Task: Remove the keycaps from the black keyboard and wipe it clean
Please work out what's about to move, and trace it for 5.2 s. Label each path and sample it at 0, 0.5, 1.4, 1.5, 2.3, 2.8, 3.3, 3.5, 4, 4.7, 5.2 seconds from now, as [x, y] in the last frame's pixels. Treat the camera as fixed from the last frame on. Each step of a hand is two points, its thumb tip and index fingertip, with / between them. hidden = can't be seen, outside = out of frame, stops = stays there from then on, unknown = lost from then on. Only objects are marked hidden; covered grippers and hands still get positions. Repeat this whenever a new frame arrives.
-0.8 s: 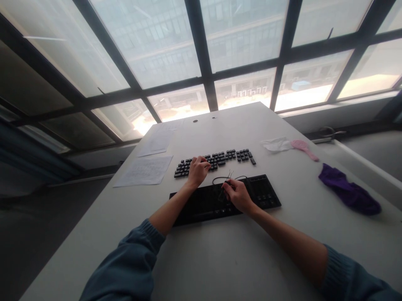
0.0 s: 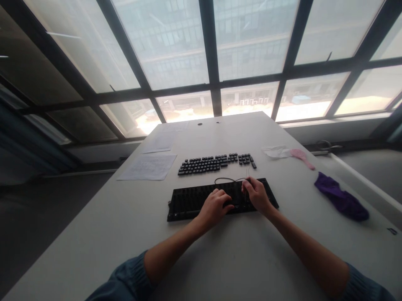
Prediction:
wire keycap puller: [246, 183] [243, 185] [243, 185] [243, 185] [243, 183] [244, 183] [258, 180] [262, 180] [264, 180] [261, 180] [260, 181]
black keycap: hidden [232, 200] [228, 191] [227, 187] [225, 168] [223, 167] [226, 167] stops
left hand: [233, 207]/[232, 202] [232, 204]/[233, 203] [227, 193]/[228, 193] [227, 188]/[226, 187] [224, 167]/[224, 168] [220, 163]/[222, 162] [221, 170]/[220, 167] [221, 169]/[220, 165] [245, 198]/[244, 198] [247, 201]/[251, 200] [246, 201]/[250, 201]
right hand: [244, 180]/[245, 189] [241, 184]/[242, 190] [242, 182]/[242, 190] [241, 183]/[242, 189] [241, 182]/[242, 189] [241, 182]/[242, 188] [258, 175]/[254, 181] [262, 174]/[258, 179] [261, 179]/[257, 183] stops

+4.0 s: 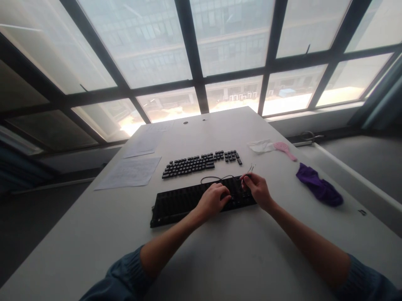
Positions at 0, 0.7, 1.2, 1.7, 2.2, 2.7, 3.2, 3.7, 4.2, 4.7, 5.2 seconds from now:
wire keycap puller: [247, 178] [244, 178] [243, 179] [239, 182] [234, 184] [231, 189] [242, 182] [238, 184] [239, 182] [240, 180] [243, 179]
black keycap: hidden hidden hidden hidden hidden hidden hidden [233, 193] [232, 189] [221, 162] [222, 164]
left hand: [229, 198]/[229, 197] [233, 200]/[236, 199] [232, 200]/[235, 199] [230, 194]/[234, 193] [223, 197]/[231, 196] [228, 202]/[232, 199] [234, 204]/[233, 202] [232, 202]/[234, 197] [229, 193]/[231, 189] [221, 165]/[222, 163] [222, 165]/[222, 161]
right hand: [243, 178]/[241, 181] [243, 175]/[240, 180] [241, 177]/[239, 182] [237, 182]/[235, 185] [232, 186]/[231, 190] [229, 195]/[230, 199] [237, 185]/[235, 189] [234, 189]/[233, 193] [236, 181]/[236, 187] [237, 181]/[237, 186] [241, 177]/[239, 183]

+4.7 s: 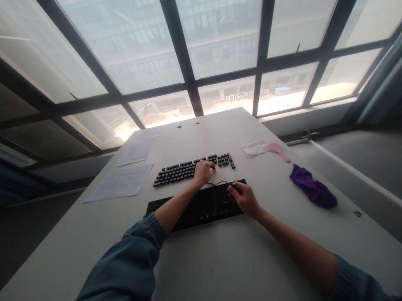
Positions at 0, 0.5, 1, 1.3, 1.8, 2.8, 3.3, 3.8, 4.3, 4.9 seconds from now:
wire keycap puller: [232, 186] [235, 186] [236, 187] [235, 191] [237, 196] [243, 188] [243, 188] [243, 188] [245, 188] [247, 186]
black keycap: hidden hidden hidden hidden hidden [236, 194] [236, 197] [239, 199] [221, 166] [222, 166]
left hand: [215, 170]/[215, 168] [215, 170]/[215, 165] [227, 194]/[235, 194] [227, 195]/[234, 196] [238, 210]/[236, 205] [236, 202]/[240, 199] [233, 202]/[239, 201] [237, 206]/[242, 206] [221, 168]/[222, 168] [222, 167]/[223, 168]
right hand: [228, 188]/[230, 193] [232, 184]/[231, 189] [235, 190]/[236, 196] [233, 195]/[236, 200] [236, 199]/[236, 204] [239, 189]/[238, 193] [239, 188]/[238, 193] [239, 186]/[240, 194] [242, 184]/[242, 191] [244, 182]/[243, 189]

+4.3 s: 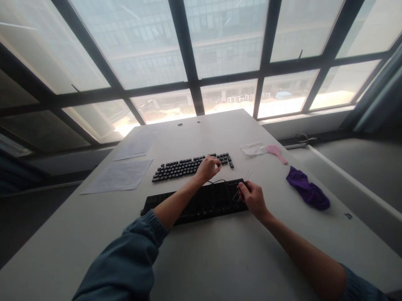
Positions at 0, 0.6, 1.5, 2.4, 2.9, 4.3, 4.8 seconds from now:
left hand: [219, 166]/[221, 167] [220, 166]/[221, 167] [240, 207]/[238, 200] [238, 201]/[239, 200] [241, 207]/[239, 195] [239, 200]/[239, 192] [240, 199]/[242, 197]
right hand: [239, 182]/[239, 190] [241, 180]/[240, 187] [237, 190]/[236, 194] [241, 188]/[239, 192] [239, 189]/[238, 193] [241, 188]/[240, 193] [244, 182]/[243, 189]

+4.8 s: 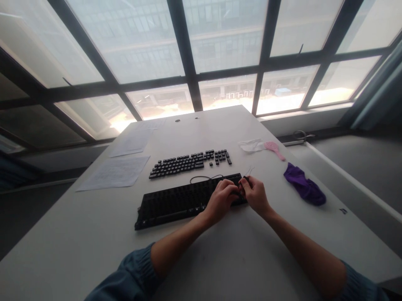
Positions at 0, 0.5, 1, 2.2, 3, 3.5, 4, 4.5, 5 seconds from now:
wire keycap puller: [244, 180] [244, 179] [249, 176] [248, 176] [241, 181] [242, 184] [246, 179] [241, 182] [240, 188]
black keycap: [239, 191] [231, 180] [221, 160] stops
left hand: [237, 195]/[239, 193] [231, 182]/[231, 178] [224, 161]/[224, 162] [224, 163]/[224, 163] [242, 198]/[240, 193] [242, 199]/[241, 193] [242, 195]/[241, 189] [243, 199]/[241, 192] [240, 194]/[240, 196]
right hand: [241, 178]/[240, 185] [241, 179]/[241, 187] [245, 175]/[244, 182] [245, 177]/[244, 183] [240, 184]/[240, 189] [240, 187]/[240, 191] [243, 182]/[243, 185] [241, 185]/[241, 190] [240, 189]/[240, 196]

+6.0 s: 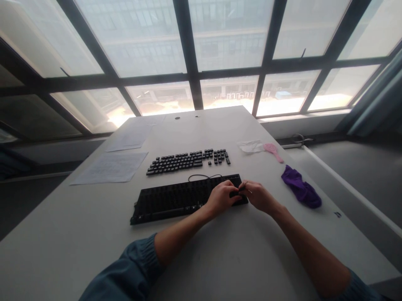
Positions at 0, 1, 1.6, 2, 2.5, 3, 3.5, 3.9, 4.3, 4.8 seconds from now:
wire keycap puller: [242, 187] [246, 180] [245, 181] [246, 178] [246, 179] [247, 179] [245, 181] [246, 180] [249, 177] [251, 176]
black keycap: hidden [240, 187] [238, 189] [241, 189] [238, 187] [238, 186] [238, 186] [238, 188] [226, 161] [224, 160]
left hand: [241, 199]/[239, 194] [237, 194]/[241, 192] [235, 192]/[241, 191] [241, 193]/[241, 194] [237, 188]/[237, 190] [237, 187]/[235, 189] [236, 187]/[233, 178] [236, 192]/[240, 191] [227, 166]/[228, 162] [225, 163]/[225, 162]
right hand: [241, 191]/[239, 195] [242, 182]/[242, 186] [240, 182]/[242, 186] [241, 180]/[243, 184] [240, 180]/[241, 183] [242, 180]/[242, 183] [242, 182]/[241, 184] [242, 180]/[243, 184] [246, 176]/[246, 182] [247, 176]/[248, 180]

